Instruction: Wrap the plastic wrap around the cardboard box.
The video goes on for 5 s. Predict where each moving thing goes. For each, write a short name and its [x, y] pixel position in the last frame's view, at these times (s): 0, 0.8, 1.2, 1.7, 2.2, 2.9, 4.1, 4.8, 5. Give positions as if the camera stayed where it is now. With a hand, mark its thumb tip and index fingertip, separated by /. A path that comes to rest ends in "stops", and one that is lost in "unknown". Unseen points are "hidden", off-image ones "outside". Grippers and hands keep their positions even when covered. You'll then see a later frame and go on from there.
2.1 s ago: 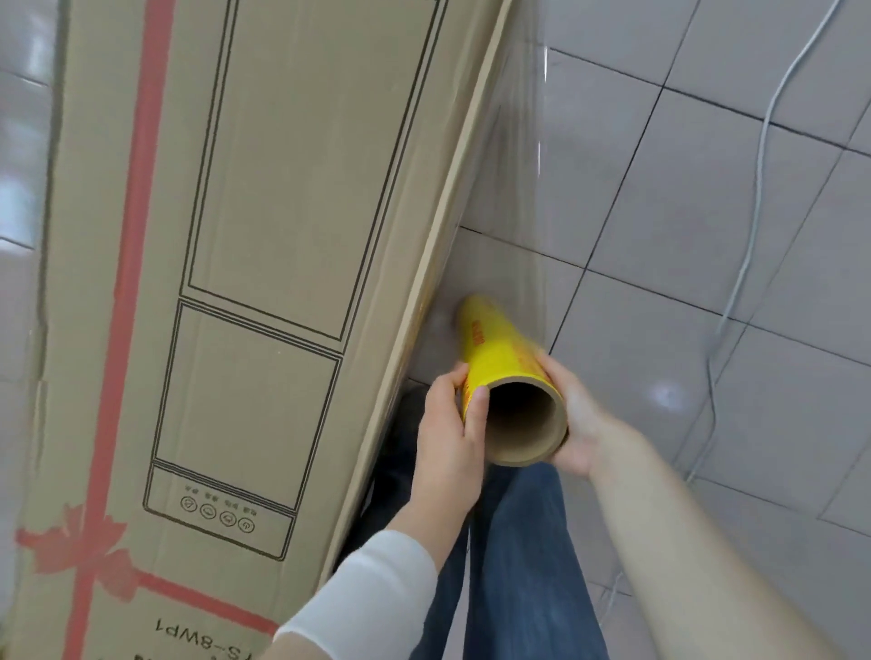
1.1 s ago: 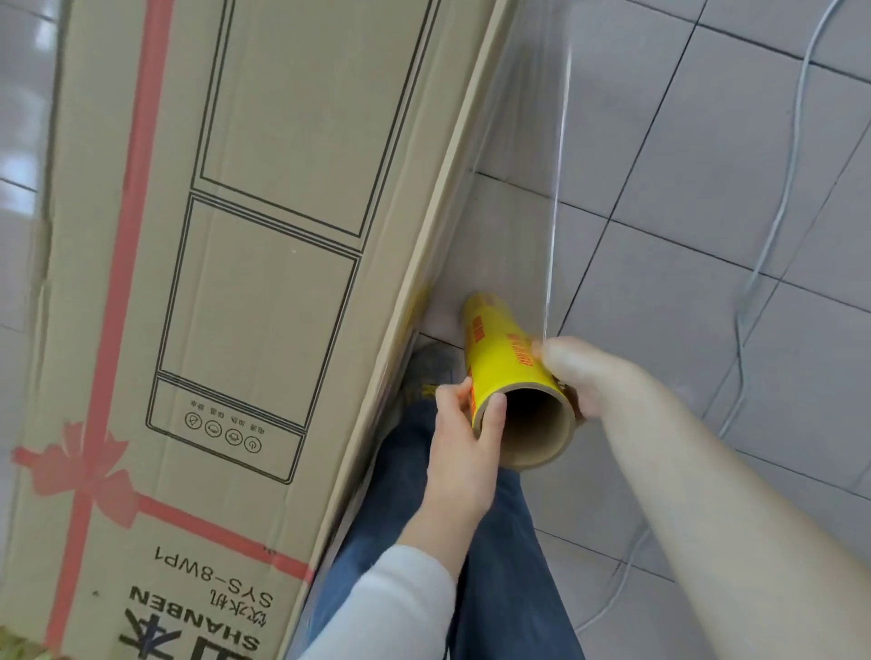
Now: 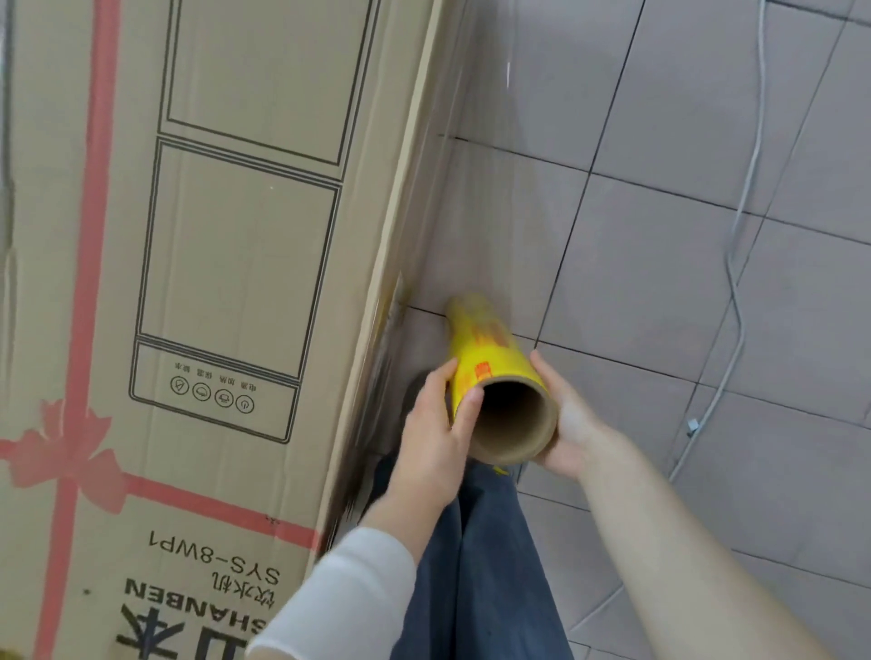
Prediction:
yellow roll of plastic wrap: [495, 372] [460, 446] [472, 476] [449, 510] [442, 530] [449, 573] [395, 653] outside outside
left hand: [478, 378]/[463, 352] [451, 460]/[436, 420] [464, 493]/[441, 456] [433, 561]/[434, 498] [439, 573]/[438, 499] [442, 595]/[439, 535] outside outside/[355, 650] outside
right hand: [525, 353]/[488, 392] [479, 422]/[452, 442] [481, 452]/[465, 477] [474, 480]/[448, 486] [478, 485]/[448, 499] [478, 541]/[448, 566] [415, 620]/[397, 617] [393, 638]/[386, 618] [405, 635]/[396, 630]

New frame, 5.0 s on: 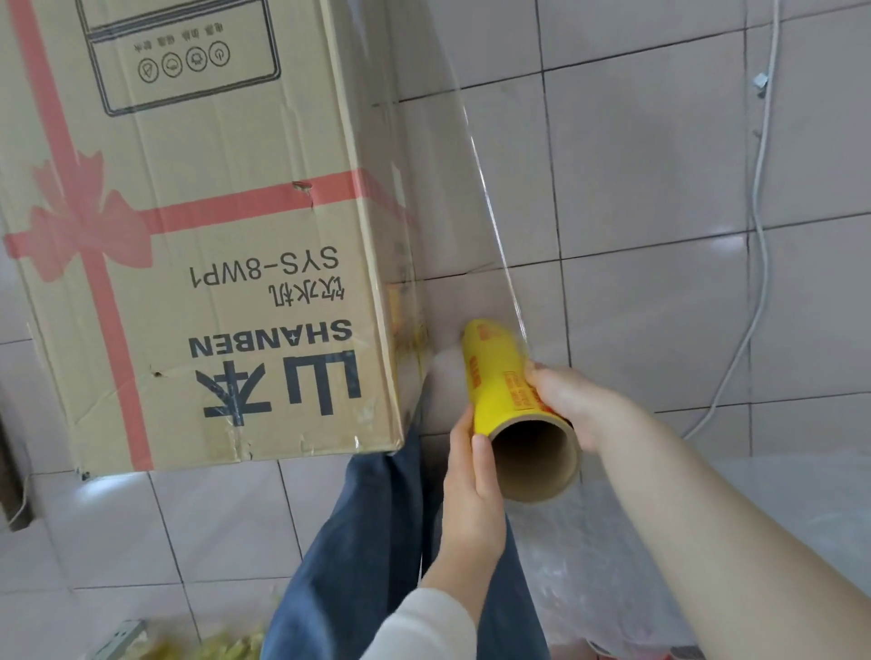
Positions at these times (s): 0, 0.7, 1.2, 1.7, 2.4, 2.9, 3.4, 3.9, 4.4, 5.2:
yellow roll of plastic wrap: [513, 403] [501, 430] [484, 449] [451, 500] [421, 527] [406, 539] [346, 541] [311, 567] [281, 548] [206, 557]
left hand: [489, 423]/[488, 399] [485, 458]/[475, 435] [476, 445]/[473, 414] [435, 526]/[427, 494] [411, 565]/[405, 513] [374, 572]/[380, 535] [329, 573]/[353, 507] [277, 597]/[304, 539] [264, 580]/[299, 521] [175, 577]/[211, 543]
right hand: [519, 359]/[510, 379] [519, 403]/[512, 402] [515, 419]/[494, 428] [456, 471]/[472, 452] [423, 502]/[446, 482] [428, 529]/[419, 516] [375, 535]/[354, 530] [338, 557]/[320, 542] [316, 555]/[297, 542] [230, 561]/[211, 537]

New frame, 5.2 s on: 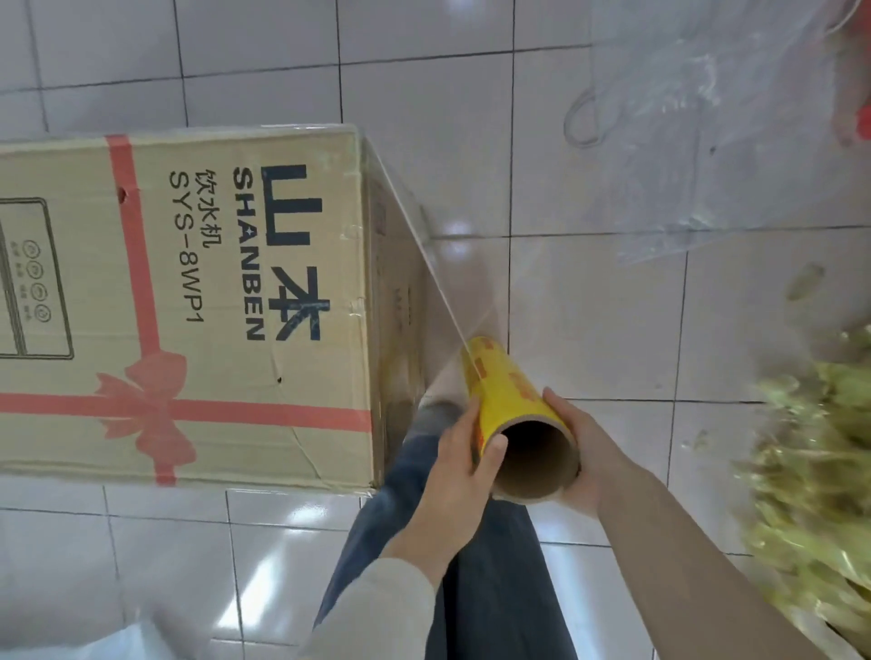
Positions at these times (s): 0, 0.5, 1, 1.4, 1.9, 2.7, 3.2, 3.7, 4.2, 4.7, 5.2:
yellow roll of plastic wrap: [513, 412] [479, 470] [454, 532] [432, 537] [358, 564] [292, 576] [245, 579] [200, 583] [176, 571] [154, 593] [97, 578]
left hand: [504, 429]/[487, 394] [497, 480]/[491, 439] [462, 571]/[430, 499] [410, 555]/[423, 520] [358, 582]/[370, 536] [255, 625]/[292, 557] [220, 607]/[256, 543] [164, 613]/[195, 566] [124, 607]/[171, 550] [133, 625]/[180, 584] [47, 599]/[56, 581]
right hand: [535, 398]/[512, 420] [492, 441]/[474, 458] [459, 496]/[461, 494] [456, 520]/[424, 531] [383, 528]/[370, 535] [331, 572]/[305, 563] [276, 564]/[260, 558] [242, 576]/[219, 565] [213, 573]/[190, 554] [199, 589]/[179, 573] [146, 571]/[131, 564]

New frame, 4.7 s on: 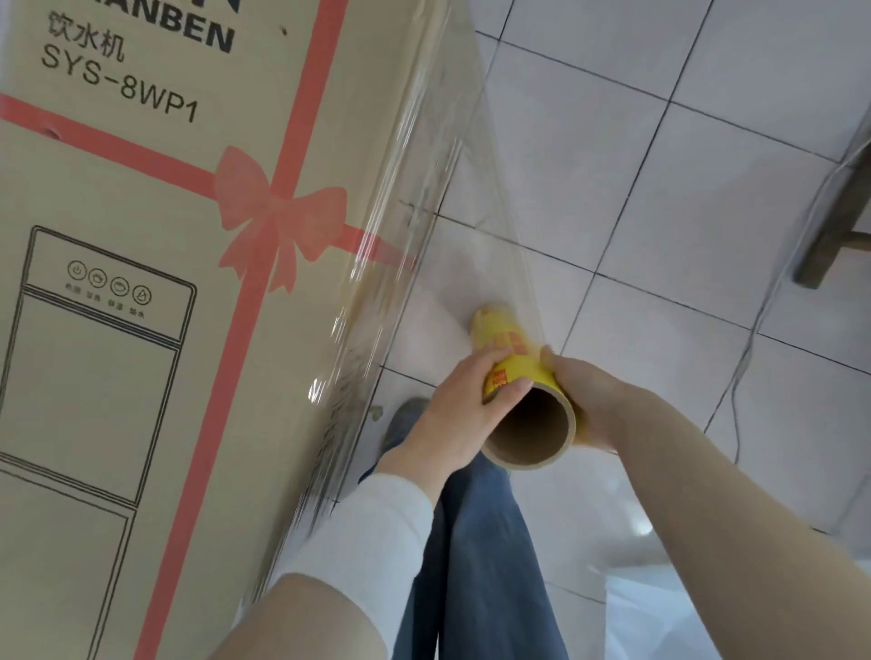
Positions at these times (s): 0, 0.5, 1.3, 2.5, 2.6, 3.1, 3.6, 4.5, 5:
yellow roll of plastic wrap: [516, 382] [473, 442] [462, 491] [425, 551] [423, 549] [424, 594] [439, 587] [387, 633] [384, 658]
left hand: [525, 373]/[513, 337] [459, 475]/[448, 466] [464, 523]/[441, 465] [423, 590]/[401, 526] [433, 573]/[424, 502] [394, 654]/[395, 592] [432, 603]/[435, 551] outside/[375, 607] outside/[371, 618]
right hand: [540, 347]/[519, 381] [494, 401]/[487, 434] [487, 457]/[471, 487] [449, 513]/[444, 545] [447, 511]/[435, 543] [444, 557]/[449, 547] [465, 556]/[449, 566] [416, 611]/[394, 613] [407, 610]/[399, 612]

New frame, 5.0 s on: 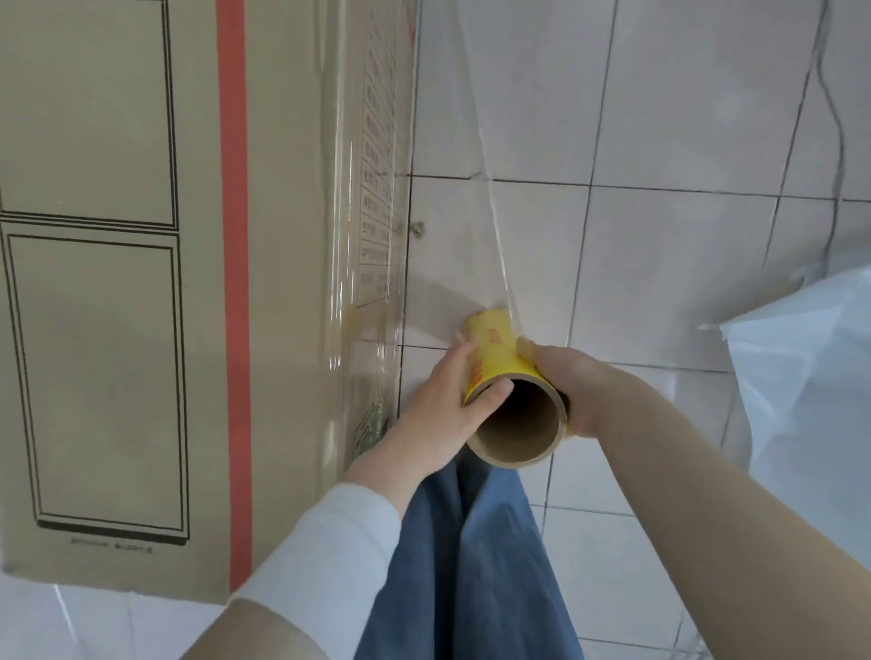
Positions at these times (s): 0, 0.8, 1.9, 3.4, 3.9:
yellow roll of plastic wrap: [508, 382] [483, 444] [470, 503] [439, 597] [410, 634]
left hand: [508, 377]/[480, 333] [495, 438]/[483, 397] [456, 514]/[449, 471] [426, 615]/[423, 554] outside/[403, 583]
right hand: [517, 339]/[507, 365] [504, 406]/[483, 432] [488, 470]/[469, 491] [468, 569]/[443, 579] [418, 590]/[423, 574]

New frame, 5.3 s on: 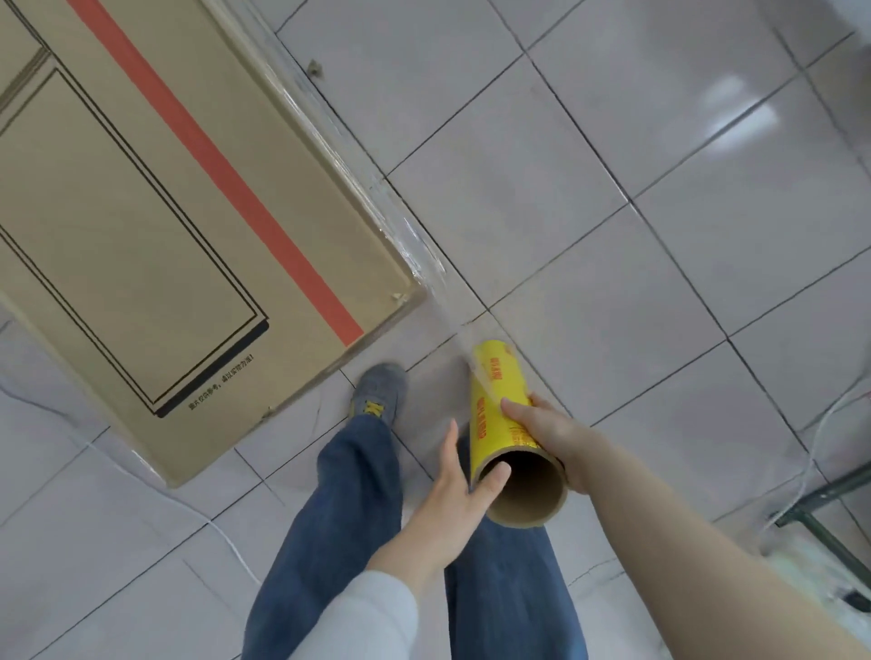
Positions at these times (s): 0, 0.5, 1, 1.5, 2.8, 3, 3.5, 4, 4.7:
yellow roll of plastic wrap: [509, 430] [485, 457] [462, 490] [418, 523] [313, 553] [275, 565] [253, 558] [192, 544] [137, 536]
left hand: [506, 454]/[462, 411] [478, 485]/[459, 440] [474, 510]/[456, 447] [412, 575]/[399, 509] [286, 576]/[298, 542] [243, 596]/[252, 556] [219, 590]/[252, 537] [173, 574]/[221, 505] [105, 564]/[154, 502]
right hand: [498, 400]/[525, 392] [497, 438]/[483, 452] [478, 451]/[469, 471] [426, 490]/[425, 500] [337, 540]/[303, 540] [301, 536]/[268, 545] [289, 546]/[258, 538] [228, 524]/[196, 519] [171, 511]/[165, 502]

